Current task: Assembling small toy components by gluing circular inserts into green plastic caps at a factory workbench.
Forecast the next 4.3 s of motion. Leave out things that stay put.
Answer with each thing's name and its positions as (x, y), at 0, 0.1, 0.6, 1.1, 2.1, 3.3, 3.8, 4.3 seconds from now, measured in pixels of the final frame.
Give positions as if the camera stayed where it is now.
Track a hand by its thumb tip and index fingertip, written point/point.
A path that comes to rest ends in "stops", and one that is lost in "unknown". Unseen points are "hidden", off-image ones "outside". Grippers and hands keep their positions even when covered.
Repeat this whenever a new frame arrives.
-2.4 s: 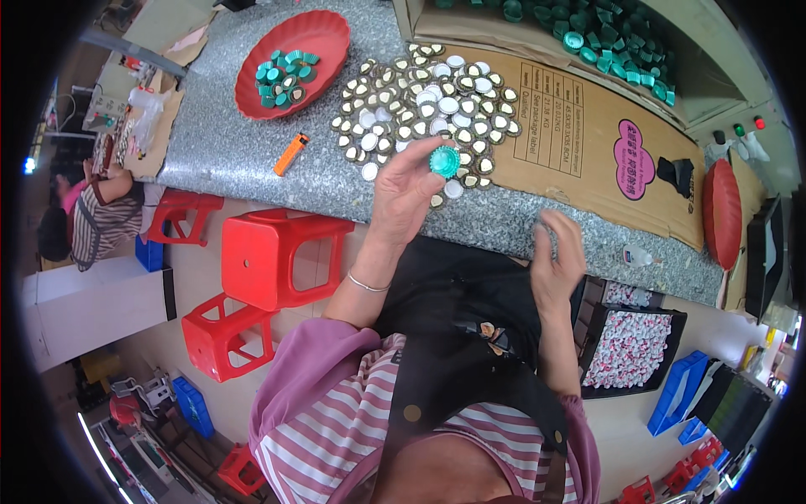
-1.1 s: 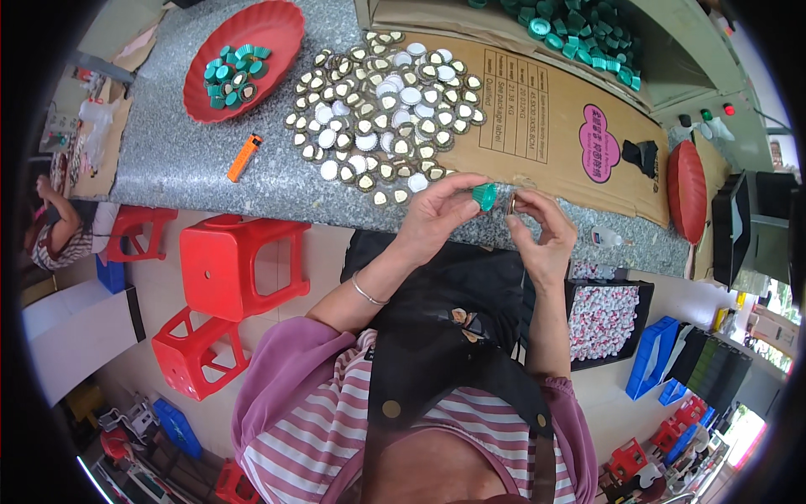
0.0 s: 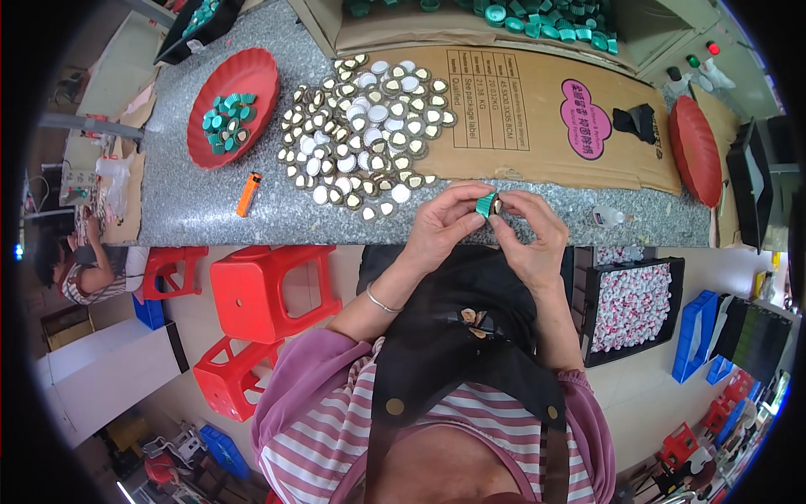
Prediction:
round gold and white insert: (496, 205) (496, 205) (490, 208) (486, 212) (486, 217) (482, 215) stops
right hand: (497, 218)/(505, 196) (497, 218)/(504, 196) (493, 221)/(498, 200) (493, 222)/(496, 206) (497, 224)/(498, 212) (495, 221)/(492, 209) (498, 214)/(503, 200) (488, 216)/(490, 205)

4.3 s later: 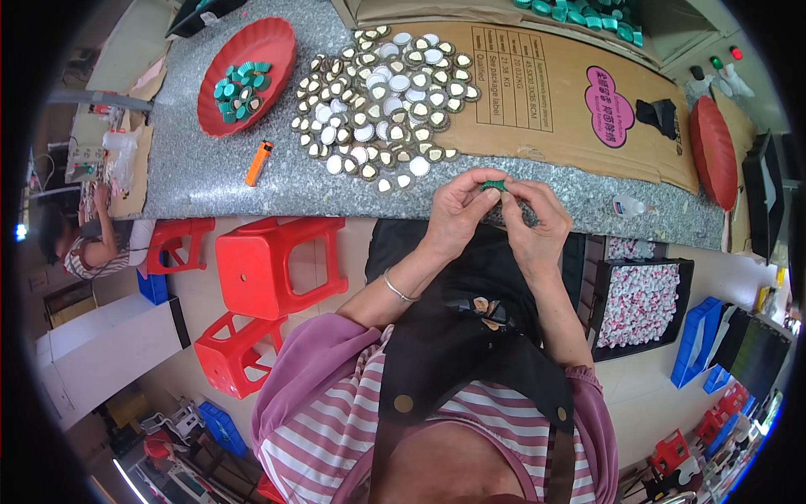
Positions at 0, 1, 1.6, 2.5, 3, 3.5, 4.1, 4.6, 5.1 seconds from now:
green plastic cap: (494, 185) (497, 183) (498, 189) (503, 195) (503, 197) (504, 198) (503, 197) (503, 198) (494, 195)
round gold and white insert: (504, 189) (505, 188) (507, 196) (509, 201) (510, 203) (510, 204) (511, 203) (507, 199) (503, 195)
right hand: (508, 195)/(511, 183) (513, 197)/(516, 183) (515, 206)/(521, 193) (517, 210)/(520, 199) stops

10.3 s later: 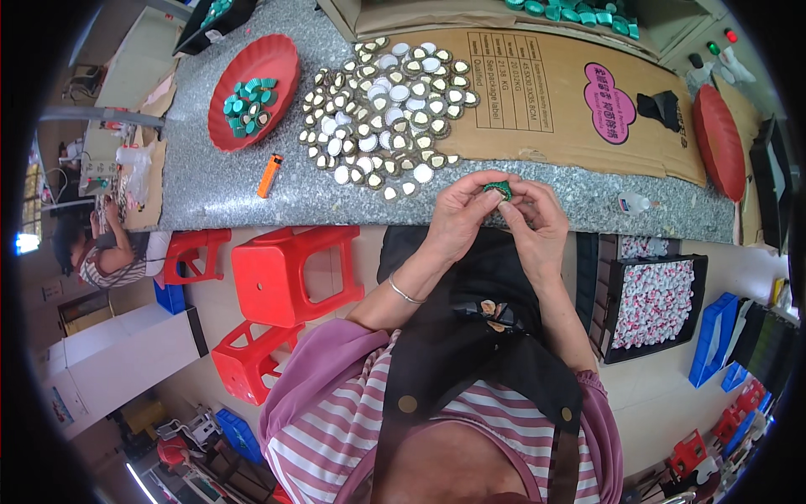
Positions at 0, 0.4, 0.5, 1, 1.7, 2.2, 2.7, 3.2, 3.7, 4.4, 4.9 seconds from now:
green plastic cap: (497, 189) (507, 188) (506, 188) (502, 193) (496, 192) (477, 183) (490, 185) (485, 189) (463, 179) (436, 177) (402, 171)
round gold and white insert: (499, 193) (508, 193) (507, 194) (504, 195) (500, 197) (476, 184) (490, 189) (489, 190) (462, 179) (436, 179) hidden
small glue bottle: (633, 204) (633, 204) (633, 204) (633, 204) (633, 204) (633, 204) (633, 204) (633, 204) (633, 204) (643, 200) (644, 191)
left hand: (496, 194)/(506, 176) (504, 196)/(514, 177) (504, 197)/(514, 177) (500, 198)/(512, 184) (496, 207)/(504, 175) (477, 181)/(486, 165) (487, 198)/(493, 170) (486, 206)/(491, 173) (461, 172)/(474, 158) (435, 176)/(449, 161) (412, 174)/(419, 156)
right hand: (505, 205)/(512, 186) (511, 202)/(517, 187) (514, 202)/(517, 188) (511, 204)/(514, 192) (508, 198)/(507, 185) (498, 201)/(494, 189) (503, 195)/(502, 185) (500, 191)/(496, 186) (532, 218)/(531, 212) (632, 195)/(656, 185) (629, 183)/(635, 174)

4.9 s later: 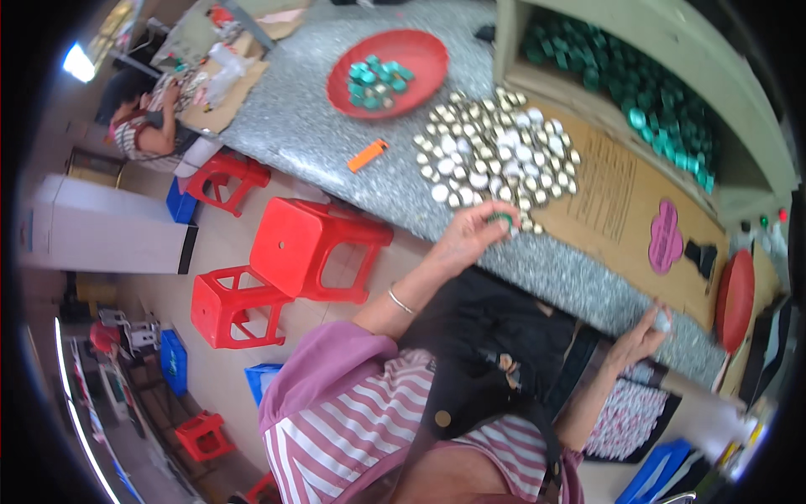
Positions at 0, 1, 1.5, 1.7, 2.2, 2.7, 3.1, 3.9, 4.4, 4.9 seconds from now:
small glue bottle: (662, 321) (659, 305) (657, 317) (659, 310) (660, 304) (653, 311) (654, 306) (636, 253) (623, 268) (630, 270)
green plastic cap: hidden hidden hidden hidden hidden hidden hidden (600, 242) (589, 255) (580, 255)
green plastic cap: hidden hidden hidden hidden hidden hidden hidden (625, 224) (643, 212) (643, 212)
left hand: (507, 227)/(519, 216) (430, 283)/(426, 285) (438, 288)/(446, 292) (437, 281)/(445, 283) (434, 250)/(433, 249) (599, 119)/(602, 116) (635, 127)/(635, 112) (593, 225)/(598, 227) (584, 243)/(592, 243) (572, 254)/(586, 240)
right hand: (654, 311)/(661, 305) (653, 295)/(657, 289) (649, 307)/(655, 299) (650, 301)/(656, 296) (655, 293)/(661, 286) (640, 302)/(648, 295) (634, 299)/(643, 292) (616, 242)/(626, 231) (597, 259)/(613, 251) (606, 269)/(621, 253)

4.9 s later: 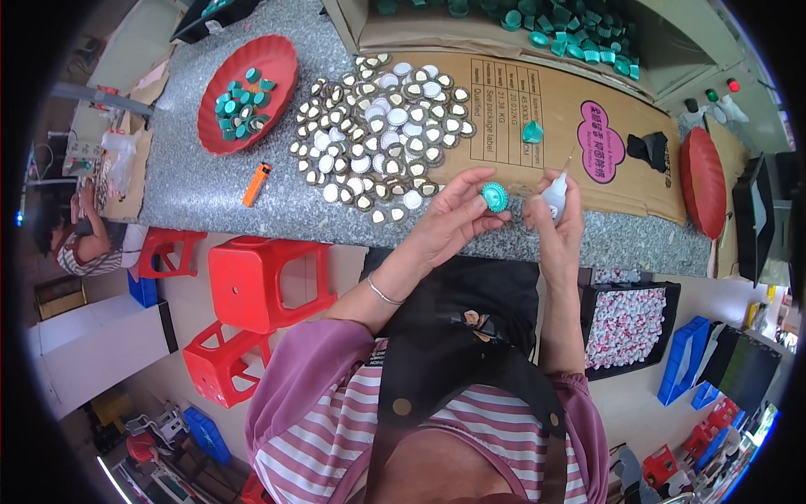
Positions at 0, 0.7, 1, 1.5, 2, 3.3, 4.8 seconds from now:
small glue bottle: (554, 198) (582, 241) (585, 250) (585, 253) (577, 253) (554, 249) (586, 202)
green plastic cap: (494, 197) (488, 202) (494, 203) (490, 205) (495, 192) (505, 209) (499, 168)
left hand: (483, 201)/(496, 177) (480, 202)/(496, 184) (487, 196)/(498, 179) (485, 209)/(498, 183) (482, 198)/(490, 178) (493, 214)/(510, 190) (489, 173)/(512, 148)
right hand: (530, 201)/(543, 176) (576, 251)/(593, 232) (573, 258)/(597, 240) (585, 266)/(591, 241) (566, 261)/(586, 241) (540, 257)/(566, 237) (576, 206)/(594, 195)

